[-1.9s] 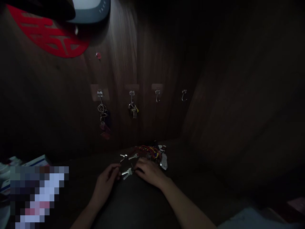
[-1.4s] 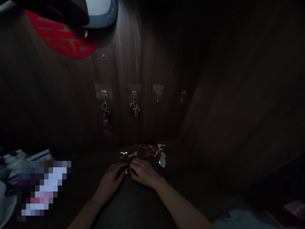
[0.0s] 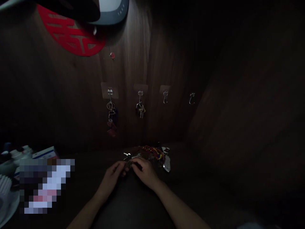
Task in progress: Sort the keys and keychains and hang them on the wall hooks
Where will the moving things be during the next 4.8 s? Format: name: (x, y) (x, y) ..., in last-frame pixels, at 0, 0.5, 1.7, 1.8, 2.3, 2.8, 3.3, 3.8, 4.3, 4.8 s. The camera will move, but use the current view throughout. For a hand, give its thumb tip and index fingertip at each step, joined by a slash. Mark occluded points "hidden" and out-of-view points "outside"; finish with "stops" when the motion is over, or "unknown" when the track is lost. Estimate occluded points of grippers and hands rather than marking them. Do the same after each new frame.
silver keys on a ring: (128, 166) (127, 165) (127, 165) (127, 165) (131, 167) (130, 169) (141, 140) (140, 110) stops
left hand: (126, 164)/(129, 165) (126, 163)/(128, 170) (125, 163)/(128, 168) (126, 163)/(128, 168) (129, 166)/(131, 168) (130, 171)/(133, 175) (127, 165)/(130, 174) (128, 166)/(130, 177) (129, 168)/(131, 178) (130, 169)/(131, 179)
right hand: (133, 165)/(127, 164) (132, 166)/(129, 160) (133, 167)/(131, 167) (131, 168)/(130, 167) (136, 164)/(133, 166) (134, 168)/(132, 170) (143, 134)/(142, 137) (141, 100)/(142, 103) (140, 107)/(141, 108) (150, 137)/(145, 128)

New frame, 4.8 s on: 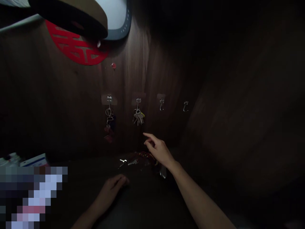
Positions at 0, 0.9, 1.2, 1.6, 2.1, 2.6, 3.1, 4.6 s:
small pair of keys: (123, 162) (123, 162) (124, 169) (130, 166) (117, 166) (103, 165) (101, 167) (101, 167)
key bunch with round fob and yellow cord: (163, 171) (163, 157) (163, 157) (165, 157) (171, 165) (179, 164) (171, 162) (171, 162)
brown leather strap keychain: hidden hidden hidden hidden hidden hidden (147, 162) (125, 170)
key on a red strap: (133, 162) (133, 162) (133, 162) (139, 162) (149, 179) (145, 180) stops
red braided cord keychain with yellow beads: (145, 156) (145, 156) (145, 156) (145, 156) (136, 176) (127, 174) (132, 178) hidden
left hand: (127, 177)/(128, 187) (124, 182)/(125, 168) (124, 187)/(129, 180) (131, 193)/(137, 180) (121, 181)/(119, 187) (113, 176)/(113, 167) (128, 187)/(132, 176) (124, 169)/(125, 169)
right hand: (147, 143)/(143, 134) (154, 167)/(148, 164) (158, 165)/(152, 161) (162, 162)/(157, 159) (179, 156)/(175, 153) (162, 161)/(158, 154) (154, 167)/(149, 162) (137, 175)/(133, 169)

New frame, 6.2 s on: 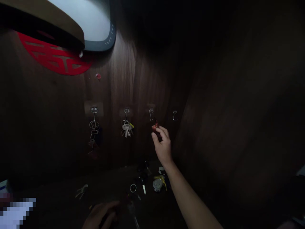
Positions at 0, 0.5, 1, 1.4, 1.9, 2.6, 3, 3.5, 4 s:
brown leather strap keychain: (155, 127) (149, 119) (148, 127) stops
black keychain with metal ring: (135, 186) (135, 186) (135, 186) (135, 186) (135, 186) (131, 189) (119, 202) (114, 201) (115, 202)
right hand: (155, 134)/(153, 129) (148, 126)/(146, 121) (146, 137)/(146, 130) (148, 153)/(146, 142) (138, 180)/(134, 179) (128, 191)/(129, 184) (118, 198)/(116, 191) (118, 193)/(115, 198) (118, 198)/(119, 197)

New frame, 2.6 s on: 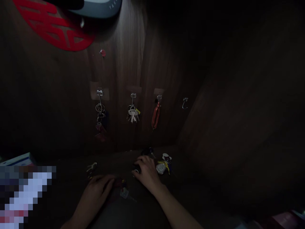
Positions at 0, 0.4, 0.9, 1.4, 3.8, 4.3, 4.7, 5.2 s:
black keychain with metal ring: (136, 169) (125, 178) (121, 178) (121, 179) (182, 114) stops
left hand: (113, 180)/(116, 179) (117, 181)/(122, 172) (116, 175)/(117, 177) (116, 174)/(114, 181) unknown
right hand: (133, 171)/(134, 165) (124, 175)/(122, 170) (124, 171)/(121, 176) (124, 175)/(125, 175) (174, 129)/(174, 129) (151, 150)/(150, 151) (128, 174)/(124, 174) (124, 182)/(121, 182)

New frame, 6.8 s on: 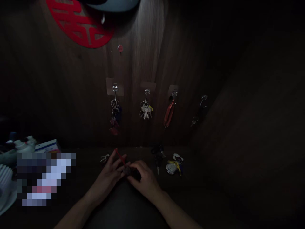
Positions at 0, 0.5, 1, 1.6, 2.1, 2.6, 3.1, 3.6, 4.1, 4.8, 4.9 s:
key on a red strap: (126, 168) (129, 164) (131, 166) (141, 166) (166, 138) (172, 116) (169, 117) stops
left hand: (122, 169)/(117, 150) (123, 165)/(116, 148) (130, 175)/(123, 151) (134, 188)/(138, 167) (134, 192)/(140, 182) (137, 192)/(142, 184) (137, 192)/(141, 184) (137, 193)/(142, 186) (135, 192)/(140, 194) (105, 169)/(113, 165) (107, 172)/(113, 167)
right hand: (131, 176)/(128, 170) (133, 164)/(131, 170) (136, 164)/(134, 160) (142, 163)/(141, 168) (174, 131)/(168, 125) (177, 105)/(177, 101) (171, 112)/(171, 111) (164, 137)/(163, 130) (144, 168)/(139, 169) stops

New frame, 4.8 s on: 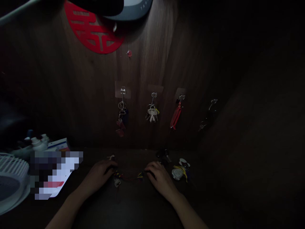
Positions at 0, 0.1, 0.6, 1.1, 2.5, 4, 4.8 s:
red braided cord keychain with yellow beads: (126, 177) (126, 178) (131, 173) (137, 166) stops
left hand: (111, 170)/(118, 166) (113, 173)/(119, 168) (133, 175)/(136, 170) (129, 164)/(136, 168) (132, 172)/(135, 167) (127, 166)/(135, 169) (127, 169)/(135, 172)
right hand: (149, 173)/(143, 172) (149, 173)/(143, 172) (137, 181)/(135, 166) (148, 165)/(147, 161) (155, 159)/(153, 160) (150, 161)/(149, 171) (152, 159)/(151, 167)

